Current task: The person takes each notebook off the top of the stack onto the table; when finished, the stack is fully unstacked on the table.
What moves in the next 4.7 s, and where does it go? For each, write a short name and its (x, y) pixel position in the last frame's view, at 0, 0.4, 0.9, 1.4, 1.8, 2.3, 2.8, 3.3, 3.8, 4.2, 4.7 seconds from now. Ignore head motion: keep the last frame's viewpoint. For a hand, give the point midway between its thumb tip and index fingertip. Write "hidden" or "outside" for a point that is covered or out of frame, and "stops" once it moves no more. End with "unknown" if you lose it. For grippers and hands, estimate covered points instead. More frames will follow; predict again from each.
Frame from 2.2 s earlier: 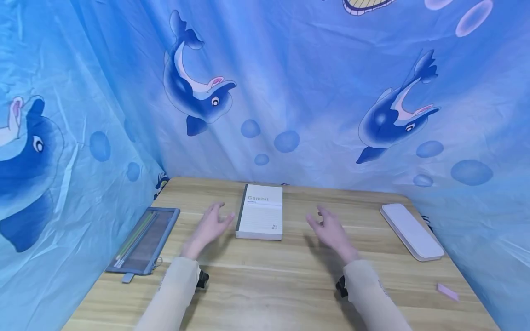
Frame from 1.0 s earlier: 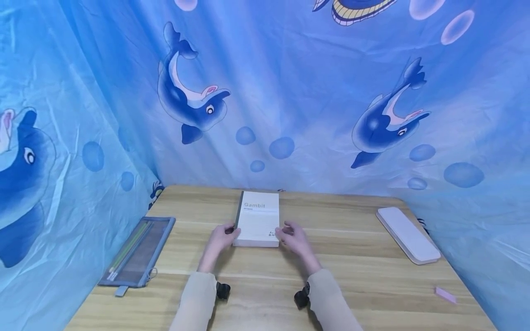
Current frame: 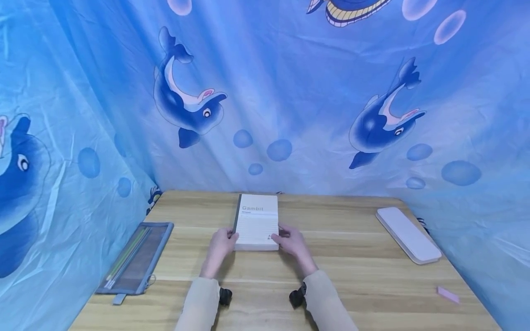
white Gambit notebook with gray spine: (257, 219) (256, 219) (251, 219) (240, 213) (226, 211) (211, 212) (208, 219) (209, 223) stops
left hand: (230, 234) (227, 234) (219, 233) (208, 228) (193, 227) (177, 230) (175, 235) (176, 239) stops

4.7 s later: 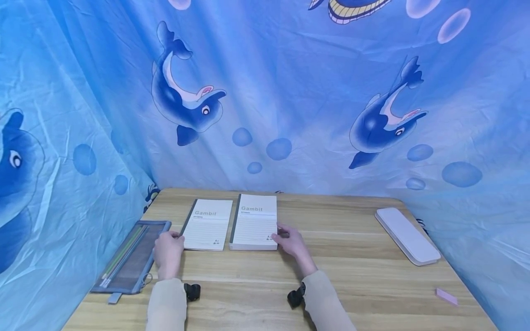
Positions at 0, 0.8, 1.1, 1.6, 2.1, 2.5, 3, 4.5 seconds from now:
left hand: (171, 239) (168, 234) (181, 224) (207, 222) (224, 232) (227, 235) stops

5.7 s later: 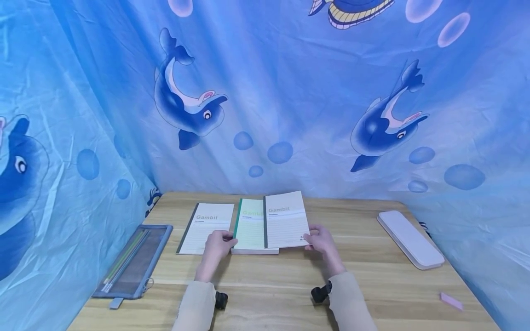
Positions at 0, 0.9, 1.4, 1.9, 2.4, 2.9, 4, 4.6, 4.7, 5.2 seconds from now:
white Gambit notebook with gray spine: (287, 220) (302, 224) (302, 227) stops
right hand: (302, 236) (318, 240) (318, 243) (320, 245) (320, 246) (321, 246) (320, 236) (289, 231) (283, 232) (270, 236)

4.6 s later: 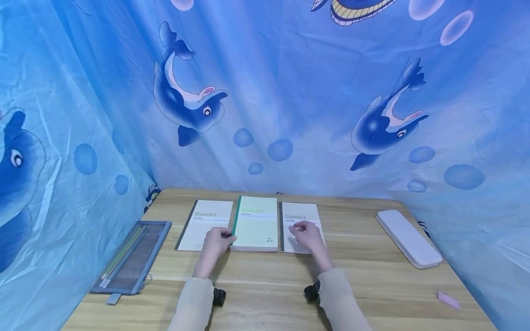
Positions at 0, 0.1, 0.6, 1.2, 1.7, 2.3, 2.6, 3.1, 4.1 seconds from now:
light green Gambit notebook: (256, 222) (256, 222) (256, 222) (256, 222) (256, 222) (256, 222) (262, 222) (275, 222) (310, 216)
right hand: (288, 229) (282, 229) (269, 234) (268, 238) (269, 238) (271, 237) (278, 234) (291, 233) (328, 228)

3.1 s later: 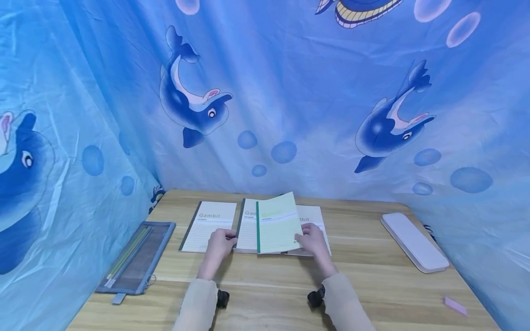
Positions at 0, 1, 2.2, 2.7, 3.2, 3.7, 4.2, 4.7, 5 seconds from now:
light green Gambit notebook: (278, 224) (314, 218) (351, 226) (352, 232) stops
right hand: (294, 235) (332, 231) (371, 240) (372, 244) (373, 246) (374, 247) (373, 242) (361, 235) (349, 233)

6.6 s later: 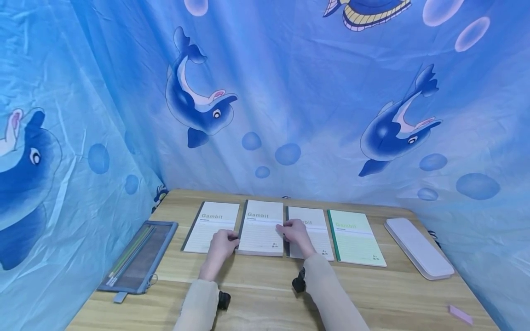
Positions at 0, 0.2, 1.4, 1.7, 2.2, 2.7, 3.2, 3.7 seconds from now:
white Gambit notebook with gray spine: (262, 226) (262, 226) (263, 226) (264, 226) (274, 228) (285, 230) (305, 234) (327, 238)
right hand: (275, 227) (275, 228) (276, 229) (278, 228) (288, 227) (300, 229) (320, 233) (342, 238)

